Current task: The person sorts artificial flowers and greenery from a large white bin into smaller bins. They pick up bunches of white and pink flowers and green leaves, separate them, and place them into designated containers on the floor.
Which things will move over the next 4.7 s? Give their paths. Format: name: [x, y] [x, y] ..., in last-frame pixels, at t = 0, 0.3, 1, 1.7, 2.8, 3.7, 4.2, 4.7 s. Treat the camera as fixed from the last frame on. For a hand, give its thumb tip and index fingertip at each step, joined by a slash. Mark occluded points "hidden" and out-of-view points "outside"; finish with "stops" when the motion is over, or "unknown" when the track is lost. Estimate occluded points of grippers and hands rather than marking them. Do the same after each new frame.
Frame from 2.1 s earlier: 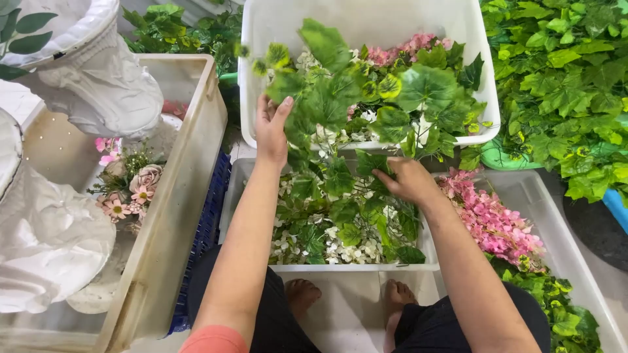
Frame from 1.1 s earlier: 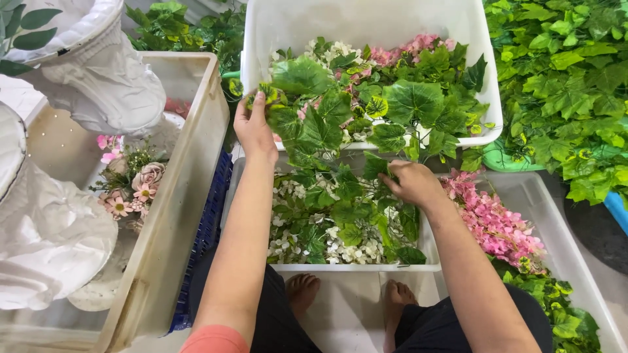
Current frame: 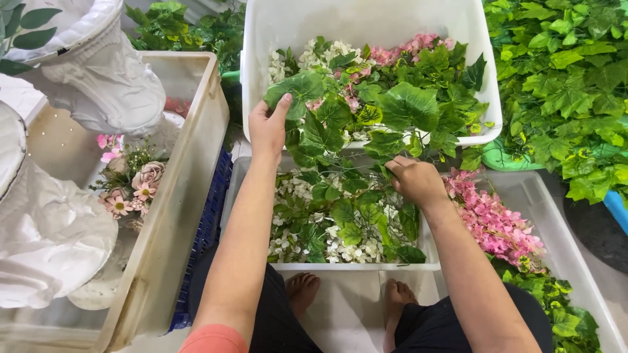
green ivy leaf spray: [358, 127] [360, 127] [412, 89] [431, 92] [427, 70] [428, 89] outside outside
left hand: [290, 96]/[286, 96] [276, 96]/[278, 92] [350, 135]/[344, 147] [381, 182]/[383, 177] [354, 142]/[354, 138] [356, 144]/[363, 151] [482, 190]/[479, 185] [568, 262]/[574, 256]
right hand: [391, 175]/[393, 170] [392, 175]/[395, 170] [404, 142]/[410, 152] [427, 129]/[421, 148] [392, 143]/[387, 134] [405, 149]/[398, 140] [487, 181]/[502, 172] [620, 256]/outside

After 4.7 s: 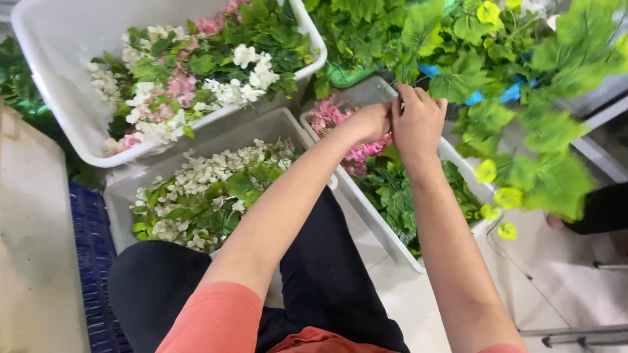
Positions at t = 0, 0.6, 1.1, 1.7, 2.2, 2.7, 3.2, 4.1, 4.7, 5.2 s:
green ivy leaf spray: [500, 113] [472, 153] [452, 197] [445, 184] [442, 169] stops
left hand: [386, 124]/[390, 117] [380, 162]/[379, 164] [388, 197]/[382, 202] [390, 183]/[383, 183] [376, 193]/[379, 183] [393, 168]/[381, 161] [314, 106]/[301, 98] [219, 107]/[219, 103] [203, 115]/[200, 113] [194, 111]/[192, 110]
right hand: [397, 98]/[397, 87] [401, 144]/[399, 130] [419, 180]/[428, 171] [390, 207]/[414, 203] [395, 203]/[419, 199] [397, 175]/[423, 176] [331, 113]/[355, 104] [228, 109]/[228, 99] [244, 104]/[240, 85] [223, 92]/[226, 89]

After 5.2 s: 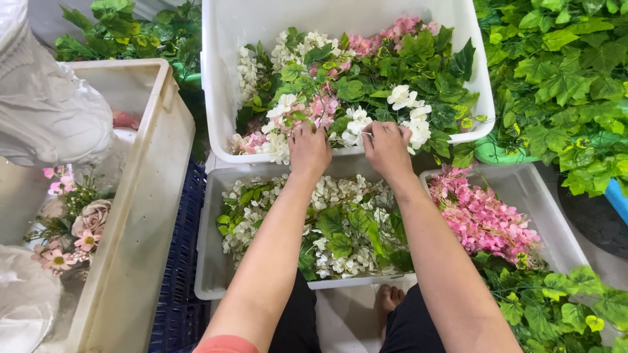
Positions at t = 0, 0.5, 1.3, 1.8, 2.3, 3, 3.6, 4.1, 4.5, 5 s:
white wisteria spray: [353, 126] [352, 119] [359, 118] [347, 116] [339, 115] [333, 114] [327, 125] [320, 133] [326, 147] [321, 117]
left hand: [323, 142]/[321, 139] [346, 139]/[341, 120] [343, 129]/[340, 124] [324, 110]/[325, 109] [264, 109]/[263, 109] [267, 107]/[273, 104] [301, 124]/[306, 134] [302, 131]/[304, 140] [313, 134]/[316, 142] [296, 111]/[301, 104]
right hand: [363, 136]/[366, 134] [363, 125]/[365, 121] [376, 125]/[392, 107] [392, 143]/[392, 129] [438, 132]/[437, 135] [432, 129]/[431, 133] [342, 144]/[359, 103] [329, 157]/[329, 147] [334, 170]/[324, 159] [340, 152]/[343, 163]

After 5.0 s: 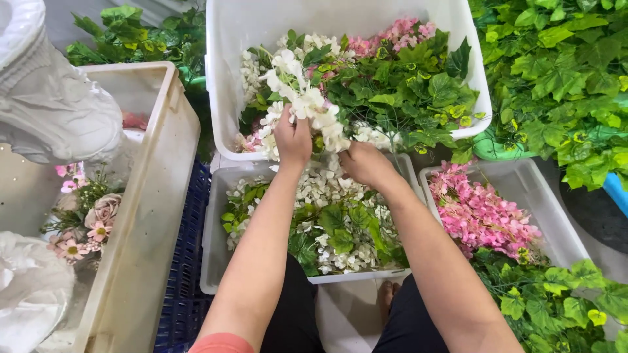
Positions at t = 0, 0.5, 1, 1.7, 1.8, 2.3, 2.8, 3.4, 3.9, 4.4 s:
white wisteria spray: [322, 118] [343, 140] [362, 133] [361, 151] [362, 177] [348, 187] [347, 186] [350, 186] [372, 176] [364, 186]
left hand: [298, 112]/[303, 105] [325, 116]/[322, 123] [298, 119]/[304, 110] [336, 167]/[335, 152] [333, 173]/[336, 155] [337, 177]/[340, 164] [314, 190]/[317, 189] [302, 174]/[306, 184] [312, 148]/[310, 134] [302, 153]/[295, 138]
right hand: [341, 152]/[344, 163] [356, 132]/[363, 147] [415, 114]/[409, 119] [407, 173]/[390, 142] [403, 160]/[415, 165] [344, 180]/[348, 174] [346, 175]/[351, 173] [360, 182]/[351, 171] [324, 168]/[323, 157] [339, 161]/[336, 157]

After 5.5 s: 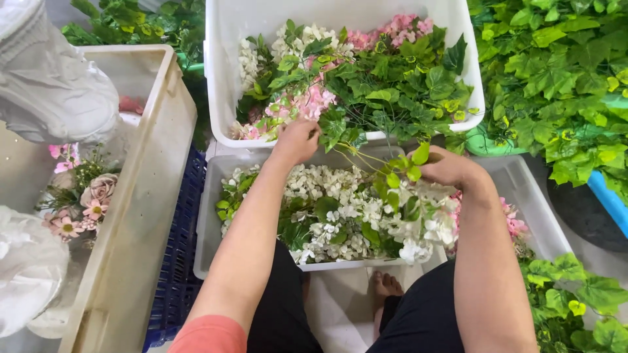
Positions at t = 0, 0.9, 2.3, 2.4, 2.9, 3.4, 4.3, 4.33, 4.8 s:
white wisteria spray: [417, 201] [376, 165] [376, 169] [378, 167] [359, 182] [356, 177] [362, 171] [362, 171] [350, 167]
left hand: [317, 134]/[318, 136] [349, 118]/[346, 98] [347, 122]/[352, 124] [341, 121]/[348, 121] [349, 126]/[353, 131] [336, 115]/[345, 118] [355, 119]/[359, 116] [354, 119]/[358, 115] [321, 107]/[325, 112]
right hand: [409, 169]/[402, 169] [390, 138]/[387, 137] [394, 124]/[397, 122] [395, 122]/[398, 120] [365, 144]/[365, 134] [367, 151]/[370, 155] [382, 128]/[368, 136] [382, 127]/[368, 136] [395, 133]/[398, 128]

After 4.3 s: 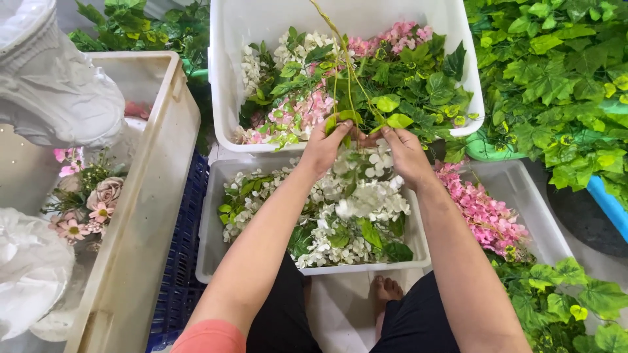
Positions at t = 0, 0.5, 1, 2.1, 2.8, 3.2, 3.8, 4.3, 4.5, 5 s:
white wisteria spray: [367, 172] [354, 168] [354, 174] [371, 181] [351, 140] [349, 140] [348, 145] [346, 139] [332, 136] [372, 170]
left hand: [359, 120]/[362, 117] [326, 109]/[330, 113] [350, 119]/[354, 113] [369, 170]/[371, 150] [344, 125]/[345, 118] [336, 120]/[337, 115] [316, 109]/[322, 105] [296, 115]/[290, 120] [303, 119]/[292, 131] [344, 152]/[345, 145]
right hand: [386, 128]/[372, 138] [399, 134]/[402, 129] [374, 150]/[382, 133] [376, 138]/[376, 138] [369, 141]/[380, 119] [331, 181]/[333, 179] [421, 126]/[414, 131] [545, 108]/[535, 105] [520, 117]/[517, 107] [406, 114]/[396, 126]

